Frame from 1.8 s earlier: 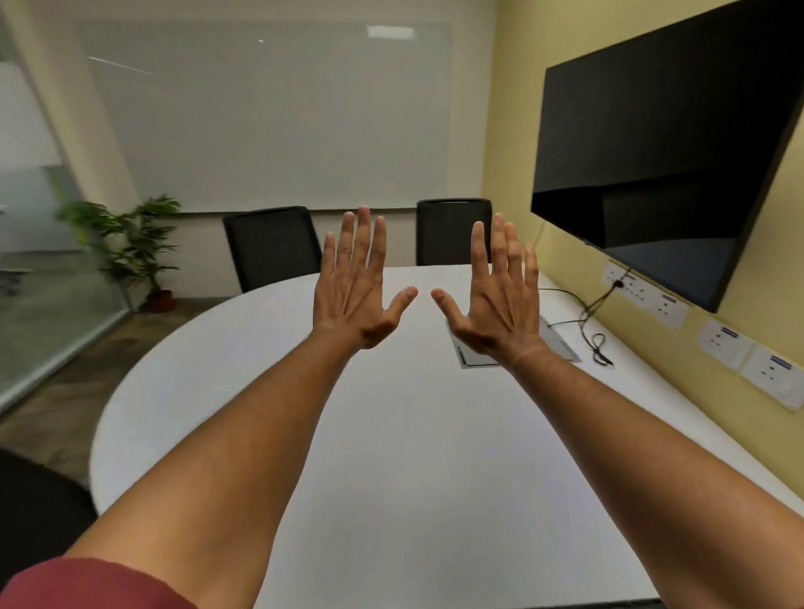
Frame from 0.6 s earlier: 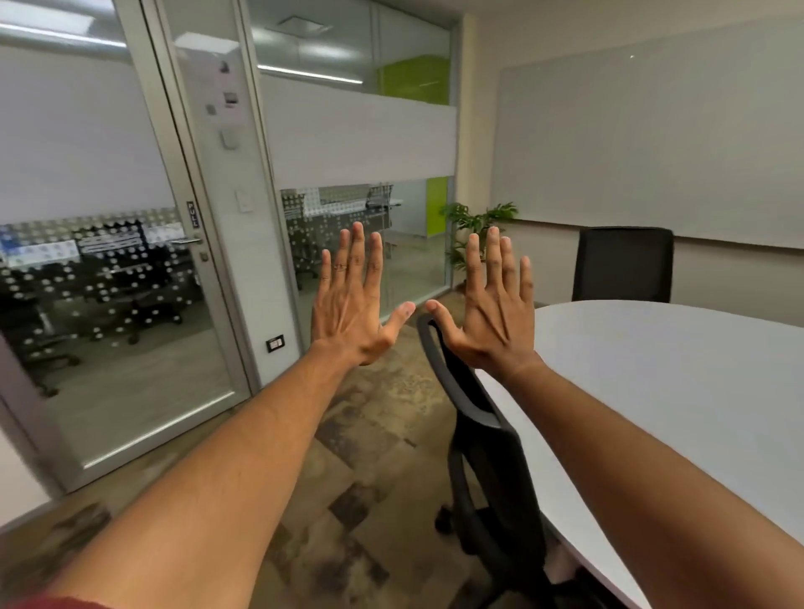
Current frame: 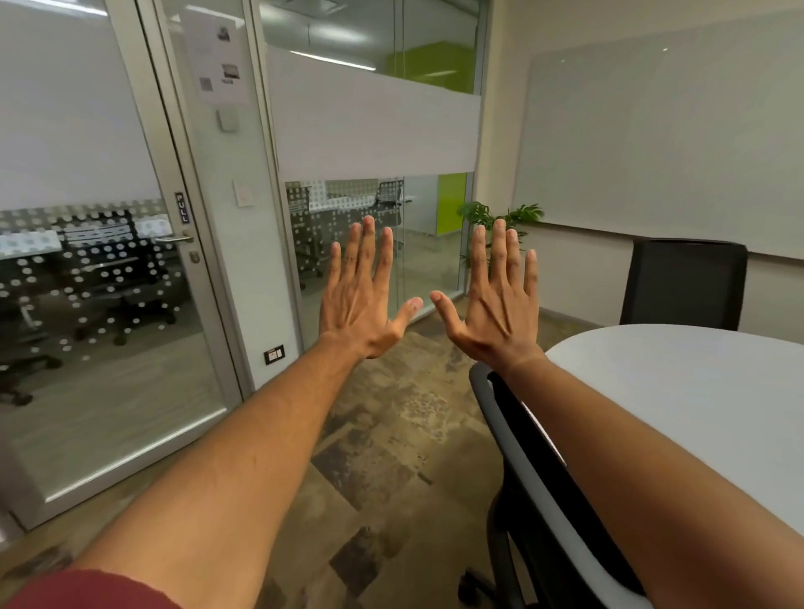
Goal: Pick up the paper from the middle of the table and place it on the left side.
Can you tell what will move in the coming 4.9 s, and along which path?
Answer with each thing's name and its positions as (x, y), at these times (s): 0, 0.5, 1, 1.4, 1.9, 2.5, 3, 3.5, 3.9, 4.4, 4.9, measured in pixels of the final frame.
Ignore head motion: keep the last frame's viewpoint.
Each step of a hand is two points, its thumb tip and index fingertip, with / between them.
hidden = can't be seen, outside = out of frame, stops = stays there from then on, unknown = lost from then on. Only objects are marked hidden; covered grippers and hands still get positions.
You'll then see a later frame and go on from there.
left hand: (419, 297)/(380, 227) (421, 239)/(396, 193) (434, 215)/(422, 179) (486, 214)/(480, 180) (550, 223)/(552, 193) (616, 241)/(636, 215) (662, 287)/(695, 269) (673, 339)/(714, 336) (681, 380)/(714, 378) (693, 387)/(708, 388) (704, 386)/(707, 389)
right hand: (438, 289)/(486, 230) (431, 239)/(465, 199) (440, 211)/(473, 181) (490, 212)/(524, 187) (554, 222)/(588, 200) (619, 242)/(654, 225) (668, 288)/(709, 278) (680, 347)/(719, 351) (677, 383)/(711, 396) (683, 405)/(709, 425) (681, 405)/(705, 424)

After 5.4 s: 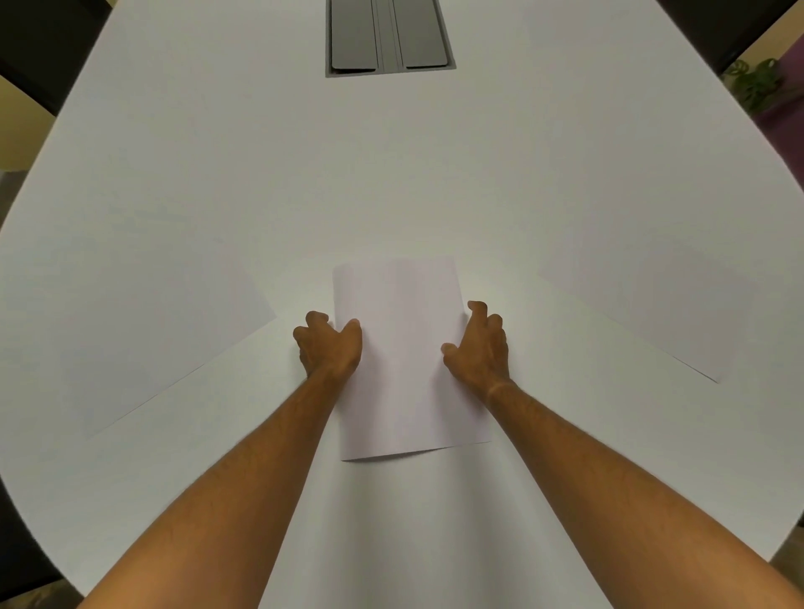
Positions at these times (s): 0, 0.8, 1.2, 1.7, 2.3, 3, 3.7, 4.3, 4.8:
white sheet of paper: (404, 353) (405, 360) (404, 353) (400, 347) (400, 331) (336, 302) hidden hidden hidden
left hand: (353, 319)/(323, 317) (370, 343)/(326, 328) (344, 332)/(336, 326) (337, 330)/(332, 327) (323, 319)/(312, 323) (163, 304)/(153, 314) unknown
right hand: (445, 345)/(472, 304) (450, 347)/(479, 319) (448, 346)/(477, 320) (466, 327)/(472, 323) (477, 319)/(474, 321) (476, 258)/(476, 258) unknown

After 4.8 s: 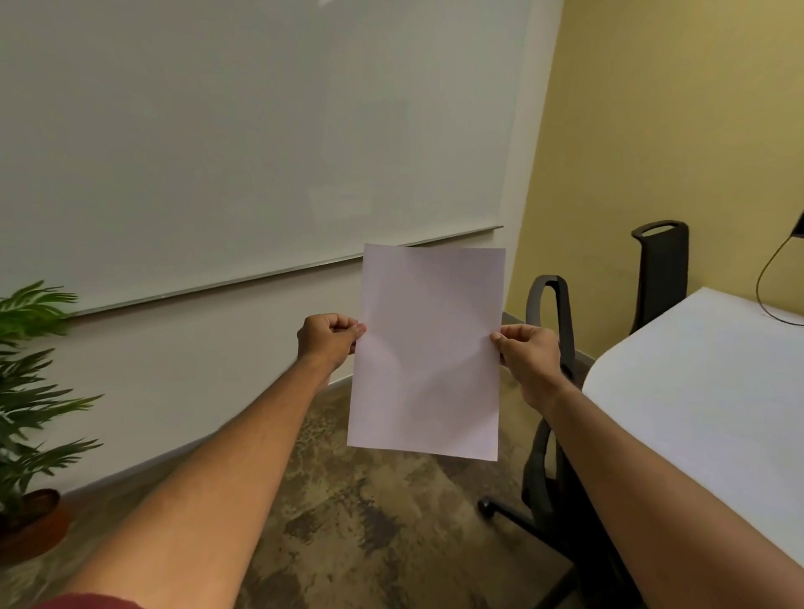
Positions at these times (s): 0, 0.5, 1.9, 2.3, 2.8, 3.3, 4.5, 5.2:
white sheet of paper: (428, 349) (426, 272) (558, 228) (611, 233) (671, 239) (740, 269) (729, 328) (731, 332)
left hand: (362, 326)/(358, 328) (382, 259)/(378, 259) (541, 215)/(539, 214) (599, 220)/(597, 219) (667, 225)/(664, 226) (735, 250)/(731, 248) (745, 317)/(747, 319) (751, 325)/(753, 328)
right hand: (492, 334)/(489, 339) (469, 264)/(468, 265) (589, 229)/(587, 227) (639, 236)/(638, 234) (692, 241)/(690, 238) (767, 277)/(772, 280) (734, 341)/(732, 338) (737, 338)/(733, 339)

